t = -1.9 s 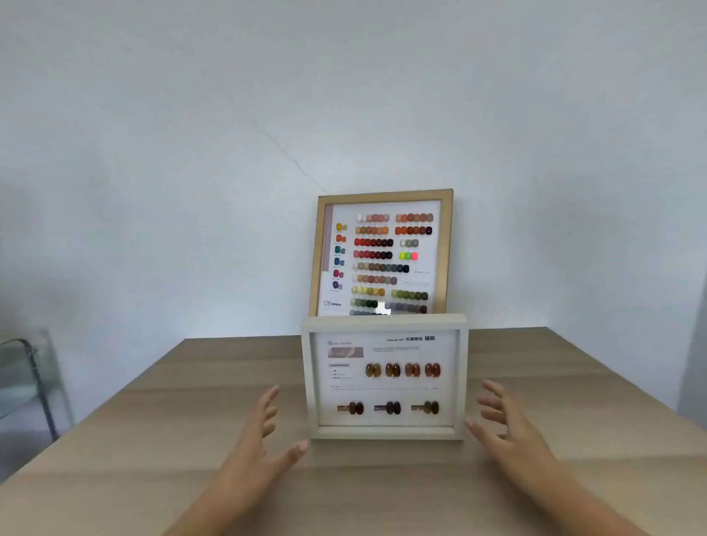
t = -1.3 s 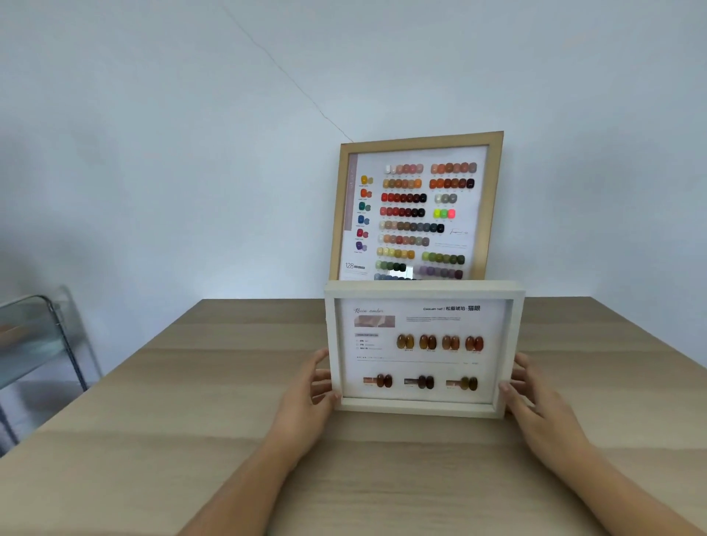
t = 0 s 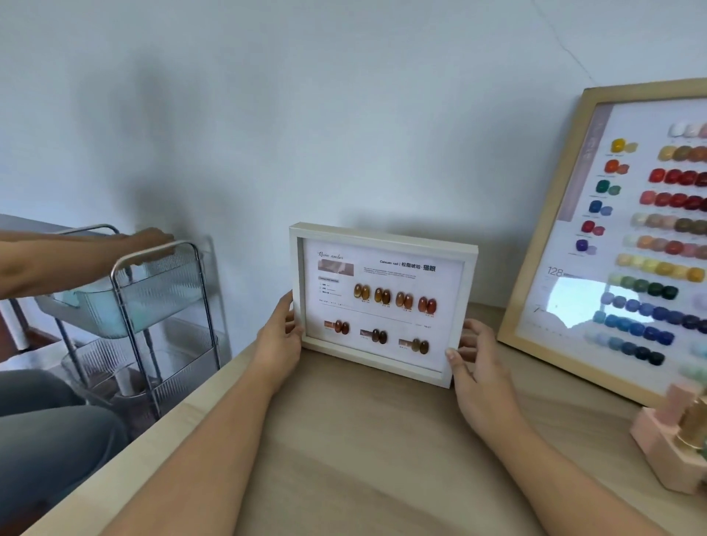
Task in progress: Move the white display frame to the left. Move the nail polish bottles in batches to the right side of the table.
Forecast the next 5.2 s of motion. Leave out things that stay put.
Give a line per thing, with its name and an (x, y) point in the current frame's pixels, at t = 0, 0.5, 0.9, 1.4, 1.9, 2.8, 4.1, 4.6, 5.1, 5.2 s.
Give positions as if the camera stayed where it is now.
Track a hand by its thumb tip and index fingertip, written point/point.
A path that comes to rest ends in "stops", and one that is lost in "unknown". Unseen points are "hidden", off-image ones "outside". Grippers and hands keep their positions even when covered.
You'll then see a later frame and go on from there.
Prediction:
left hand: (297, 326)/(299, 290) (292, 348)/(282, 316) (450, 427)/(464, 398) outside outside outside outside outside outside outside
right hand: (448, 349)/(454, 324) (456, 364)/(472, 332) (706, 529)/outside outside outside outside outside outside outside outside

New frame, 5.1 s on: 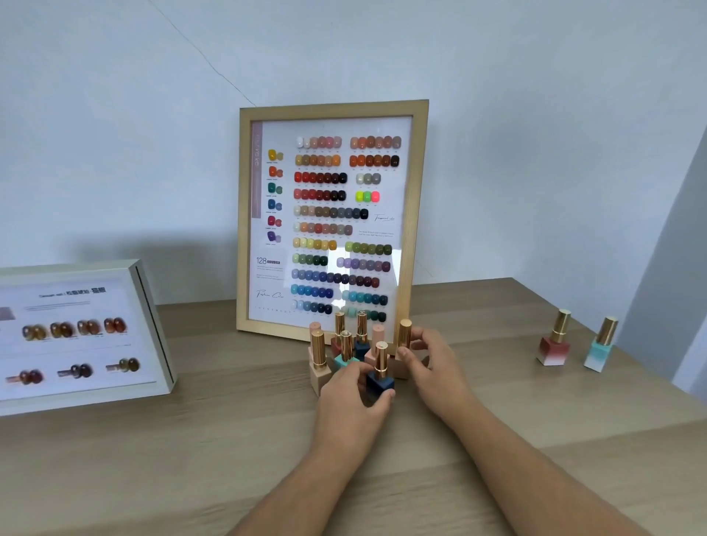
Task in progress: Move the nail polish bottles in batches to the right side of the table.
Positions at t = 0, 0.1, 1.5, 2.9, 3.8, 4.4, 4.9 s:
dark blue nail polish bottle: (381, 377) (380, 379) (586, 358) stops
beige nail polish bottle: (403, 356) (413, 358) (636, 362) (642, 359) stops
beige nail polish bottle: (320, 371) (320, 371) (320, 371) (322, 363) (538, 383) (627, 377) (625, 385)
pink nail polish bottle: (376, 344) (376, 344) (376, 344) (377, 359) (647, 393) (665, 387) (668, 383)
left hand: (395, 389)/(381, 367) (395, 390)/(382, 369) (596, 370)/(576, 345) (337, 383)/(318, 364) (557, 408)/(542, 385) (645, 403)/(629, 384) (614, 400)/(602, 379)
right hand: (399, 348)/(398, 333) (407, 351)/(406, 337) (635, 347)/(647, 341) (373, 364)/(379, 350) (647, 396)/(640, 385) (671, 386)/(663, 374) outside

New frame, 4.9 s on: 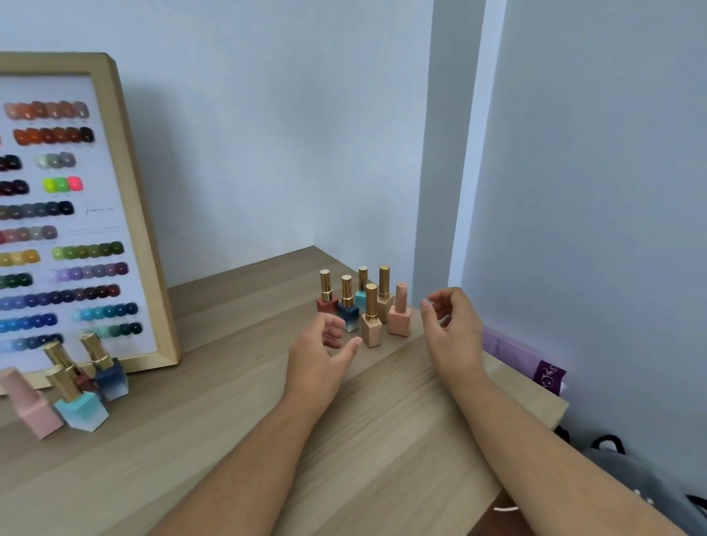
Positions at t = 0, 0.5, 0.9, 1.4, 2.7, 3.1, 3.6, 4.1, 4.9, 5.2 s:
pink nail polish bottle: (35, 410) (35, 410) (35, 410) (37, 408) (335, 326) stops
turquoise nail polish bottle: (78, 406) (78, 406) (78, 406) (81, 407) (399, 334) stops
red nail polish bottle: (71, 371) (71, 371) (71, 371) (71, 371) (71, 371) (71, 371) (71, 371) (71, 371) (53, 388) (150, 403)
dark blue nail polish bottle: (108, 374) (108, 374) (108, 374) (108, 374) (108, 374) (108, 374) (108, 374) (108, 374) (137, 377) (251, 377)
left hand: (360, 340)/(348, 326) (194, 401)/(185, 393) (32, 416)/outside (52, 409)/(38, 390) (340, 332)/(337, 314) (341, 342)/(322, 312) (173, 407)/(163, 381) (81, 401)/(55, 363) (76, 407)/(64, 384) (166, 430)/(158, 401)
right hand: (424, 301)/(427, 300) (239, 383)/(244, 387) (93, 413)/(104, 390) (74, 415)/(85, 399) (402, 336)/(400, 322) (403, 336)/(410, 318) (272, 401)/(271, 390) (106, 378)/(112, 350) (137, 365)/(120, 359) (252, 369)/(239, 365)

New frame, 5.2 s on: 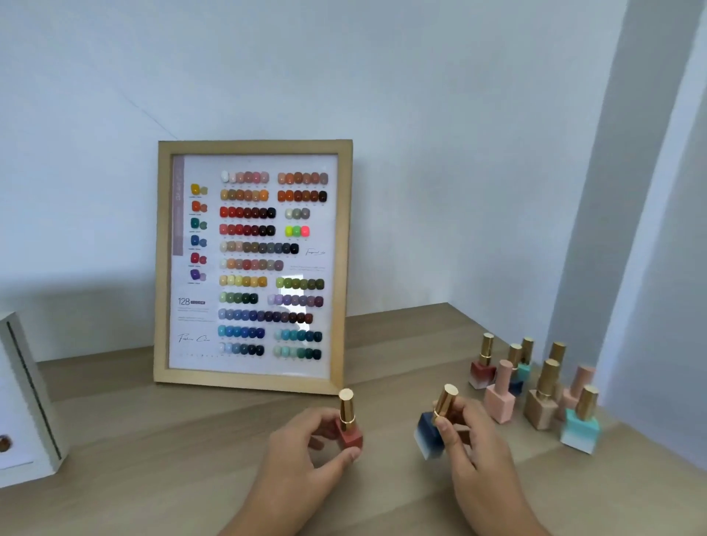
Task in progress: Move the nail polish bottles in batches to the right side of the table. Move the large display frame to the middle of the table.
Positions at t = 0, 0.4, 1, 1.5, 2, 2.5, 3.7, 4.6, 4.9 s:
red nail polish bottle: (349, 429) (505, 438) (543, 422) stops
dark blue nail polish bottle: (433, 430) (622, 453) (628, 430) (629, 438) stops
left hand: (356, 460)/(355, 428) (520, 460)/(516, 433) (560, 438)/(547, 408) (510, 440)/(498, 404) (262, 366)/(242, 332) (195, 349)/(150, 328) (180, 345)/(163, 328) (202, 354)/(182, 330) (200, 353)/(180, 328)
right hand: (436, 422)/(429, 415) (629, 439)/(625, 426) (636, 418)/(628, 405) (660, 425)/(679, 414) (373, 355)/(377, 327) (333, 342)/(343, 323) (340, 317)/(343, 308) (345, 325)/(351, 306) (342, 323)/(348, 303)

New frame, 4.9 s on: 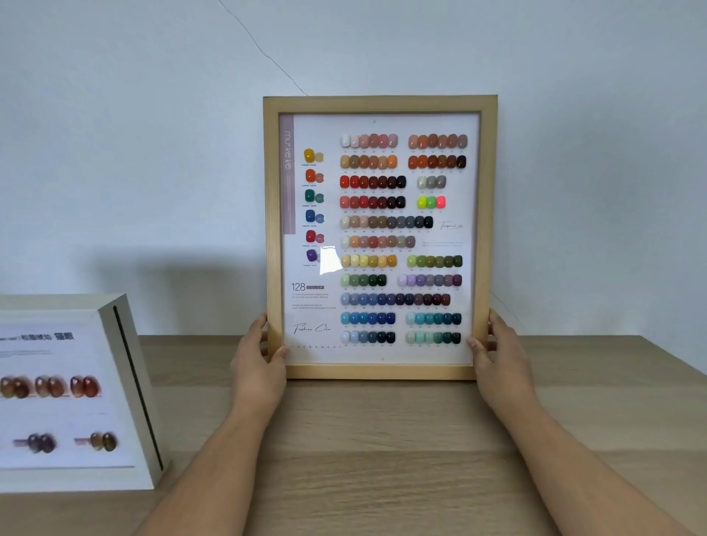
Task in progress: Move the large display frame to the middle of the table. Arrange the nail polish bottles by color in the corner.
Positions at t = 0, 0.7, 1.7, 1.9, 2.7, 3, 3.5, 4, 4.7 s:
red nail polish bottle: outside outside outside outside outside outside outside outside (705, 392)
left hand: (284, 345)/(264, 311) (278, 343)/(263, 296) (401, 406)/(401, 382) (581, 454)/(597, 431) outside outside outside (695, 349)/outside outside/(700, 383)
right hand: (468, 335)/(478, 307) (476, 339)/(490, 296) (566, 430)/(579, 433) outside outside outside outside outside outside

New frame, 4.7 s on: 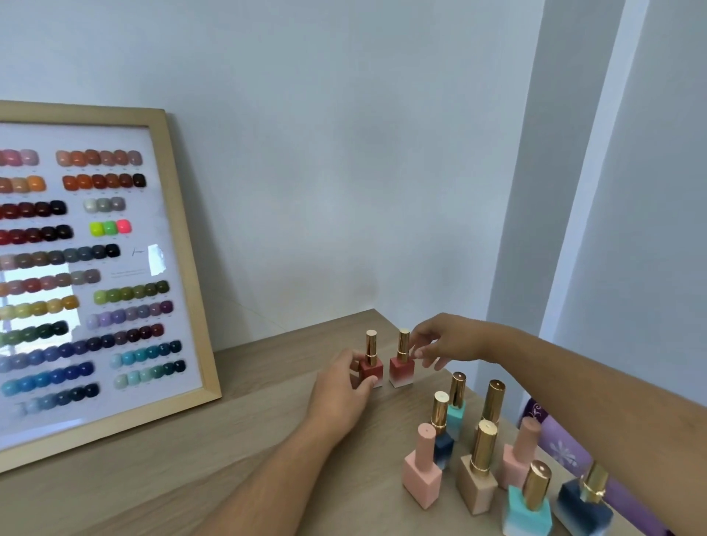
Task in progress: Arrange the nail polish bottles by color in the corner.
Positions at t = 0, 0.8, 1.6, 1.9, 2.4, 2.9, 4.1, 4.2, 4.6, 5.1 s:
red nail polish bottle: (371, 365) (381, 369) (387, 350) (382, 343) (391, 337) stops
dark blue nail polish bottle: (441, 439) (441, 439) (441, 439) (441, 439) (441, 439) (441, 439) (387, 374) (389, 373) (394, 371) (391, 359)
red nail polish bottle: (402, 364) (401, 365) (402, 346) (398, 339) (405, 341) stops
dark blue nail polish bottle: (584, 504) (584, 504) (584, 504) (584, 504) (584, 504) (584, 504) (483, 361) (471, 365) (433, 359) (413, 358)
left hand: (376, 374)/(373, 357) (382, 377)/(381, 360) (386, 357)/(383, 343) (382, 349)/(378, 334) (389, 399)/(388, 384) (457, 399)/(464, 394) (387, 342)/(393, 341) (389, 341)/(396, 338) (398, 337)/(400, 327) (401, 373)/(387, 359)
right hand: (415, 353)/(408, 352) (443, 344)/(433, 340) (403, 357)/(396, 336) (400, 350)/(393, 329) (484, 366)/(474, 354) (615, 494)/(588, 482) (477, 368)/(477, 356) (468, 370)/(465, 356) (433, 364)/(425, 349) (420, 364)/(414, 347)

